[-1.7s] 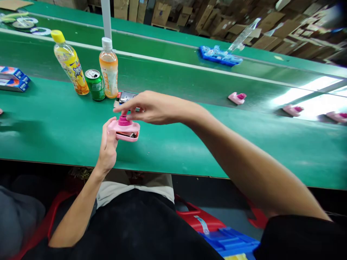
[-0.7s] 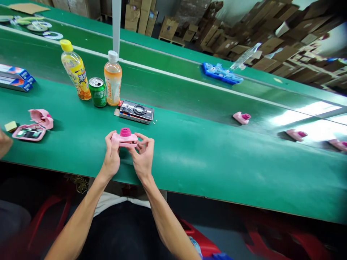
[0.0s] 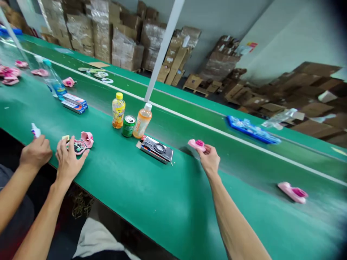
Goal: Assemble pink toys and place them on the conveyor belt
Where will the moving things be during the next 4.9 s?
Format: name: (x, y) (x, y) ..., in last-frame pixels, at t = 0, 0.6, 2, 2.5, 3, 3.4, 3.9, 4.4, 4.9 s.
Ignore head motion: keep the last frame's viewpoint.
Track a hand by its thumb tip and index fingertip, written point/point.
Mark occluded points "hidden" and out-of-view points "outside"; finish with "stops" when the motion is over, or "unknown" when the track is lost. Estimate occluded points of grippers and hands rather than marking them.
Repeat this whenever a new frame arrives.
pink toy camera: (197, 145) (210, 157) stops
pink toy camera: (80, 144) (145, 188) (142, 185) (123, 182) (136, 185) (138, 189) (140, 190) (142, 189) (143, 196)
small pouch battery: (66, 138) (124, 174) (125, 177) (128, 180) (131, 184) (130, 192) (141, 193) (136, 193) (139, 198)
left hand: (90, 151)/(80, 136) (141, 201)/(144, 181) (124, 170)/(124, 166) unknown
right hand: (195, 145)/(203, 144) (149, 194)/(149, 180) (123, 179)/(122, 181) outside unknown

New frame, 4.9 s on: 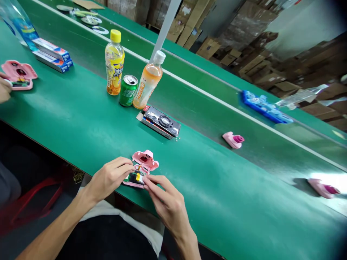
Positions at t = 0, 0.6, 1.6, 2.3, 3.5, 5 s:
pink toy camera: (141, 169) (140, 171) (139, 170) (144, 158) (155, 128) (247, 127)
small pouch battery: (139, 178) (136, 178) (140, 180) (145, 166) hidden hidden
left hand: (130, 170)/(138, 170) (130, 173)/(136, 173) (130, 183)/(140, 175) (132, 159)/(130, 137) (138, 123)/(139, 121) unknown
right hand: (149, 186)/(139, 179) (143, 187)/(134, 179) (134, 151)/(149, 157) (153, 154)/(141, 146) (160, 134)/(152, 133) (222, 142)/(217, 140)

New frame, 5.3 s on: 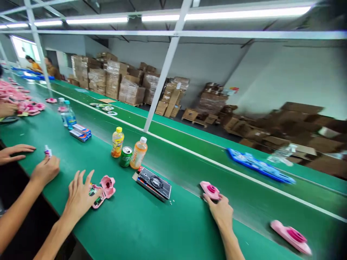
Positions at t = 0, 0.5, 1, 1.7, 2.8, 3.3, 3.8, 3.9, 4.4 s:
pink toy camera: (210, 191) (235, 219) stops
pink toy camera: (102, 191) (133, 237) (144, 231) (139, 246) (133, 243) (130, 234) (138, 238) (136, 238) (134, 233)
small pouch battery: hidden (116, 226) (124, 229) (123, 227) (117, 227) (118, 214) (134, 242) (133, 248) (130, 251)
left hand: (102, 188)/(96, 175) (114, 233)/(120, 216) (127, 228)/(125, 226) (125, 229)/(123, 222) (123, 225)/(125, 215) (118, 214)/(119, 210) (130, 246)/(132, 240) (130, 256)/(133, 249) (121, 236)/(128, 218)
right hand: (209, 188)/(216, 192) (148, 237)/(155, 217) unknown

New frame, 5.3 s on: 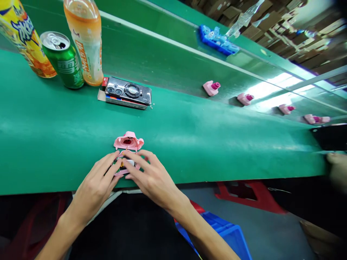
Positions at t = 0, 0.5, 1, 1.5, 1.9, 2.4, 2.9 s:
pink toy camera: (128, 153) (128, 152) (113, 161) (99, 140) (107, 121) (104, 120) (105, 126)
small pouch battery: (127, 164) (129, 161) (112, 172) hidden hidden hidden hidden
left hand: (121, 173)/(126, 158) (120, 172)/(127, 160) (103, 181)/(97, 155) (66, 132)/(87, 119) (80, 118)/(98, 107) (79, 119)/(88, 109) (93, 131)/(94, 122)
right hand: (128, 169)/(120, 161) (121, 123)/(137, 139) (117, 148)/(120, 147) (102, 132)/(73, 138) (100, 135)/(122, 130) (102, 126)/(107, 122) (113, 137)/(116, 127)

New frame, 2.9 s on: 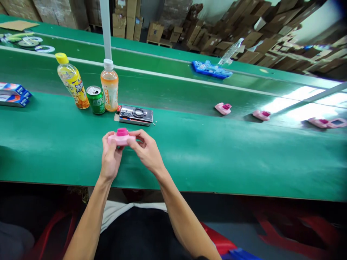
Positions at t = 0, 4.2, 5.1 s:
right hand: (126, 143)/(127, 138) (98, 151)/(94, 145) (99, 150)/(93, 145)

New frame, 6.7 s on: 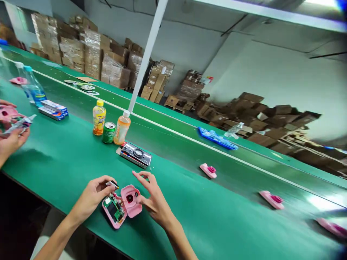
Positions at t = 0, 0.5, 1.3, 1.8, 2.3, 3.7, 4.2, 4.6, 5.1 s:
pink toy camera: (123, 206) (121, 210) (118, 210) (125, 204) (127, 208) (126, 211) (130, 212) stops
small pouch battery: (112, 185) (116, 180) (112, 181) (117, 183) (126, 200) (124, 205) (123, 221) stops
left hand: (116, 184)/(115, 183) (120, 185)/(120, 176) (117, 180)/(120, 178) (120, 187)/(115, 181) (128, 202)/(128, 199) (119, 207)/(126, 200) (118, 209)/(122, 212) (120, 212)/(121, 215) (110, 223)/(121, 217)
right hand: (128, 193)/(127, 174) (117, 180)/(113, 178) (113, 186)/(112, 190) unknown

